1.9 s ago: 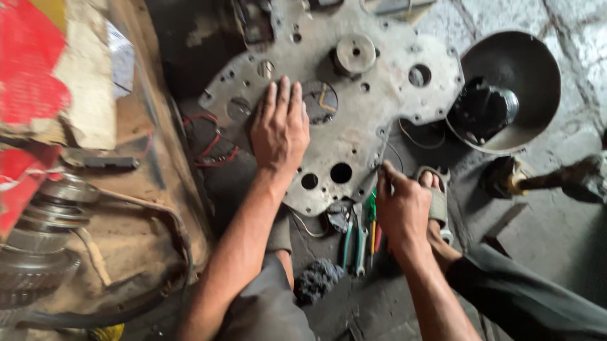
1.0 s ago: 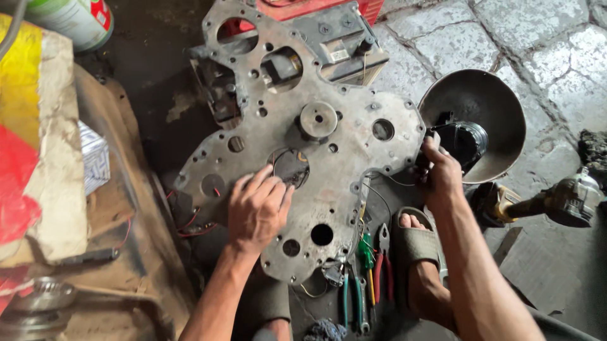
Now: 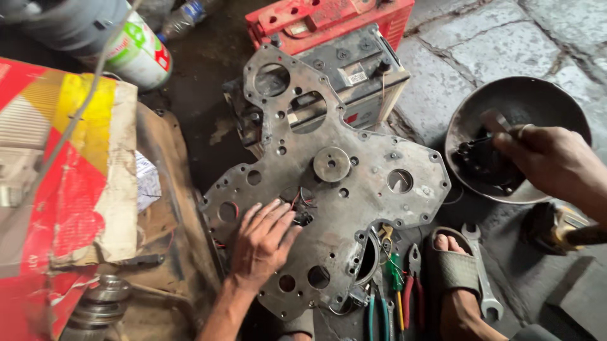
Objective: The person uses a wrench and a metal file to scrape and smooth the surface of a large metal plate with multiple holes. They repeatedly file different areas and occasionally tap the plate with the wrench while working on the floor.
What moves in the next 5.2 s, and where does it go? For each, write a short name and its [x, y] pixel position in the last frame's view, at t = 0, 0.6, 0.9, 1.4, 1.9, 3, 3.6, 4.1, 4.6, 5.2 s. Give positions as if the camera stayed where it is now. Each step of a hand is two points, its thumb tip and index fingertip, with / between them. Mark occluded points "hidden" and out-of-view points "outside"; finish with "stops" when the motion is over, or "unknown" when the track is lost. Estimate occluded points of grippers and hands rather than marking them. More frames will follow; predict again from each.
large metal plate with holes: [313, 185] [344, 167] stops
flat notched metal file blade: [496, 124] [440, 229] [394, 148] [403, 178] [412, 175] [418, 180] stops
large silver open-end wrench: [482, 272] [482, 272] [482, 272] [472, 251] [485, 229] [493, 131] [481, 126] [481, 124] [481, 122] [490, 119]
left hand: [301, 227]/[295, 210] [408, 225]/[426, 213] [407, 168]/[407, 160] [418, 188]/[419, 177] [417, 192]/[412, 184] [420, 195]/[414, 188] [417, 197]/[410, 191] stops
right hand: [496, 142]/[504, 154] [455, 228]/[439, 231] [459, 263]/[478, 272] [466, 264]/[481, 256] [483, 242]/[483, 242] [473, 176]/[447, 163] [471, 182]/[451, 171] [465, 168]/[448, 160] [465, 172]/[454, 168] [468, 174]/[446, 157]

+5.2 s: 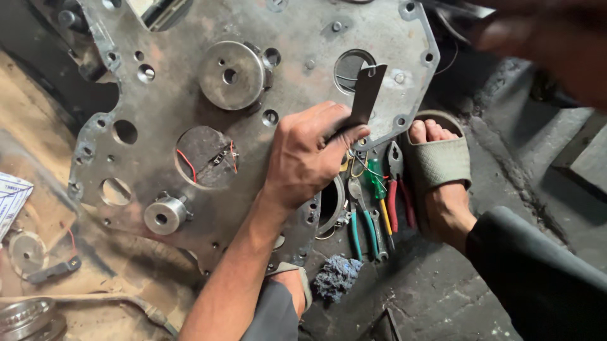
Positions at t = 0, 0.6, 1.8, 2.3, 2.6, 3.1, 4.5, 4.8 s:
flat notched metal file blade: [365, 96] [360, 100] [311, 128] [311, 122] [309, 121] [317, 117] [321, 142] [318, 147]
large silver open-end wrench: [469, 14] [424, 42] [302, 103] [306, 73] [324, 91] [330, 80] [333, 126] [323, 139]
left hand: [366, 134]/[351, 127] [363, 134]/[349, 125] [332, 143]/[324, 140] [331, 144]/[324, 139] [329, 144]/[321, 140] [330, 150]/[327, 143] [328, 154]/[323, 135] [325, 147]/[321, 134]
right hand: [452, 77]/[403, 53] [411, 132]/[412, 130] [358, 158]/[290, 126] [327, 141]/[285, 124] [330, 139]/[268, 109] [347, 139]/[301, 103] [352, 141]/[299, 104] [337, 151]/[319, 126]

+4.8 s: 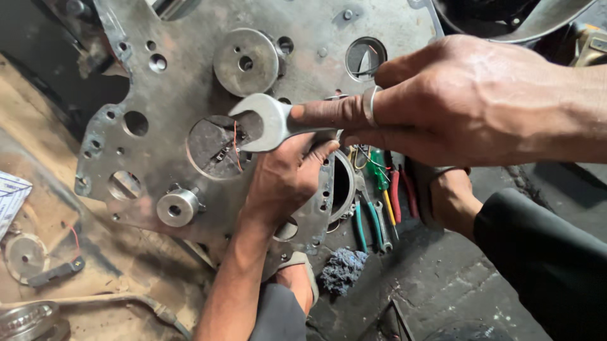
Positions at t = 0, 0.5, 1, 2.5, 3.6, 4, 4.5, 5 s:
flat notched metal file blade: [325, 137] [323, 130] [326, 121] [327, 135] [332, 123] [330, 128] [334, 125] [332, 132]
large silver open-end wrench: [343, 123] [352, 105] [384, 26] [386, 123] [443, 65] [458, 52] [410, 112] [404, 123]
right hand: [357, 135]/[340, 110] [391, 125]/[338, 95] [382, 106]/[336, 61] [397, 155]/[358, 89] [415, 163]/[381, 113] [427, 154]/[385, 96] [414, 157]/[377, 109] [429, 141]/[399, 90]

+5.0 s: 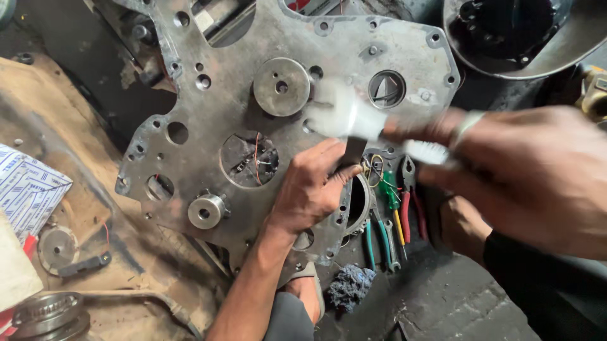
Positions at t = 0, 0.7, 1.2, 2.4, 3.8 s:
flat notched metal file blade: [353, 152] [359, 146] [357, 152] [364, 150] [360, 163]
large silver open-end wrench: [422, 147] [443, 132] [452, 123] [527, 63] [420, 164]
left hand: [358, 165]/[355, 151] [358, 168]/[354, 152] [360, 171]/[351, 159] [362, 177]/[352, 165] [361, 183]/[356, 163]
right hand: [446, 165]/[418, 116] [424, 154]/[413, 120] [453, 151]/[426, 101] [434, 138]/[431, 134] [426, 186]/[425, 152]

